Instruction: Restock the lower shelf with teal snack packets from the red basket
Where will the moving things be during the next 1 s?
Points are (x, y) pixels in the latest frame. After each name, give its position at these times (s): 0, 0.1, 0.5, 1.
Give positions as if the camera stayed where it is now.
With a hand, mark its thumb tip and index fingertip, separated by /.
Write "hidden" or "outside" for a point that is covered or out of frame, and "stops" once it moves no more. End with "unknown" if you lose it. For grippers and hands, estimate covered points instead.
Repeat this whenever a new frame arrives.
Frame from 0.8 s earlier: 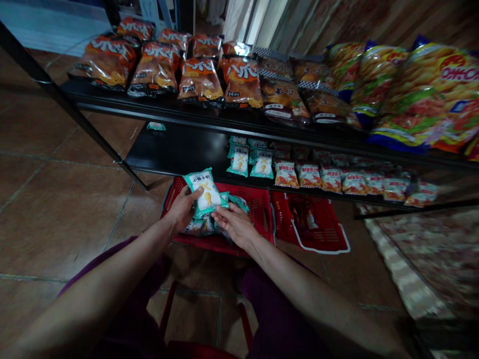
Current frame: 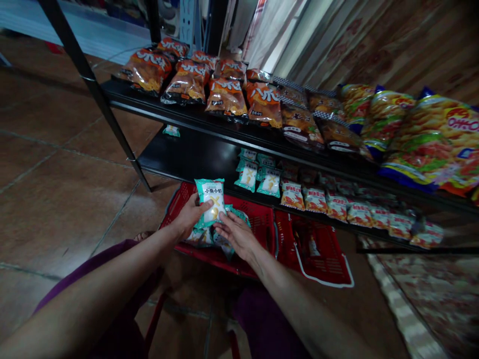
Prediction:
teal and white snack packet: (212, 200) (211, 203) (211, 194) (220, 178)
left hand: (215, 201)/(210, 196) (215, 201)/(209, 199) (214, 197)/(210, 192) (221, 186)/(216, 177)
right hand: (218, 214)/(221, 214) (217, 214)/(221, 216) (213, 210)/(218, 210) (220, 194)/(225, 192)

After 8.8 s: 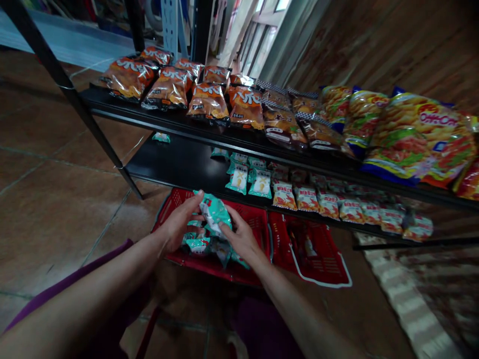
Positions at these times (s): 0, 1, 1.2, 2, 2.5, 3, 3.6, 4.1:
teal and white snack packet: (215, 212) (213, 207) (211, 208) (220, 229) (235, 229) (233, 228) (232, 224) (217, 207)
left hand: (202, 192)/(209, 202) (204, 189)/(201, 191) (202, 188)/(198, 191) (227, 208)/(219, 211) (232, 228)/(230, 222) (234, 228)/(230, 220) (233, 226)/(228, 222) (220, 208)/(214, 209)
right hand: (220, 223)/(221, 206) (225, 224)/(228, 217) (225, 227)/(226, 219) (234, 215)/(233, 215) (248, 209)/(246, 207) (246, 207)/(245, 206) (248, 202)/(245, 200) (229, 219)/(227, 214)

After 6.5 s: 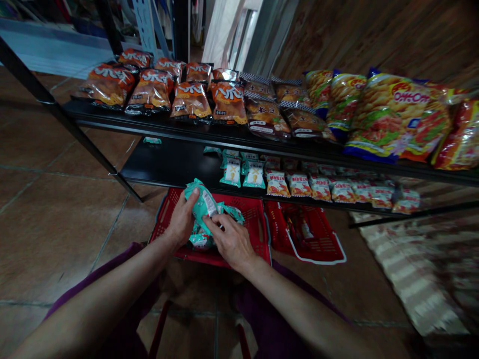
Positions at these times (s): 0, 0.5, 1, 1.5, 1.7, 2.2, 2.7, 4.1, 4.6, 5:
teal and white snack packet: (203, 204) (199, 209) (199, 207) (200, 206) (200, 209) (206, 213) (212, 208) (205, 206) (214, 211) (215, 206)
left hand: (198, 190)/(200, 188) (188, 190)/(199, 187) (189, 187)/(200, 187) (189, 187)/(200, 187) (191, 189)/(202, 189) (199, 192)/(210, 193) (207, 200)/(210, 197) (206, 202)/(203, 198) (205, 201)/(205, 205) (203, 200)/(200, 201)
right hand: (214, 229)/(202, 218) (226, 208)/(223, 203) (214, 221)/(214, 215) (213, 225)/(213, 215) (216, 221)/(213, 215) (218, 218)/(214, 213) (222, 213)/(219, 211) (222, 218)/(216, 204) (211, 227)/(218, 201) (224, 217)/(221, 207)

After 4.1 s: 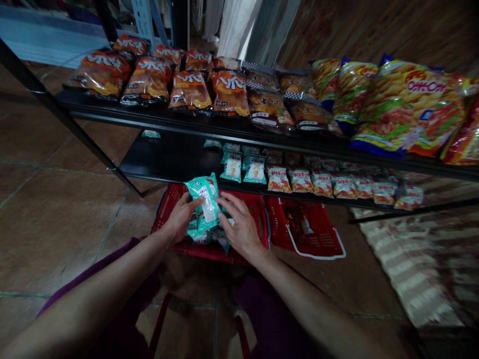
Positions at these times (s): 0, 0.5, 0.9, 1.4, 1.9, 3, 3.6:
teal and white snack packet: (205, 201) (214, 206) (215, 202) (205, 208) (212, 199) (209, 200) (199, 200)
left hand: (205, 197)/(203, 194) (205, 196)/(205, 201) (202, 195)/(200, 196) (197, 191)/(196, 192) (203, 203)/(203, 199) (199, 213)/(201, 203) (192, 215)/(196, 205)
right hand: (222, 213)/(216, 199) (210, 223)/(218, 196) (224, 212)/(221, 202) (214, 216)/(213, 207) (217, 215)/(217, 204) (212, 223)/(213, 206) (203, 216)/(205, 207)

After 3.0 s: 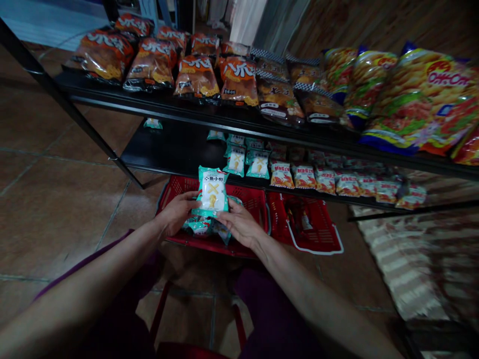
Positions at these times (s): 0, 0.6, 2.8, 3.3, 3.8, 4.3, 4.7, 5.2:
teal and white snack packet: (213, 192) (203, 192) (216, 141) stops
left hand: (202, 204)/(204, 195) (196, 207)/(199, 197) (211, 147)/(210, 142) stops
right hand: (215, 215)/(217, 198) (206, 208)/(208, 199) (215, 152)/(216, 141) (216, 152)/(218, 143) stops

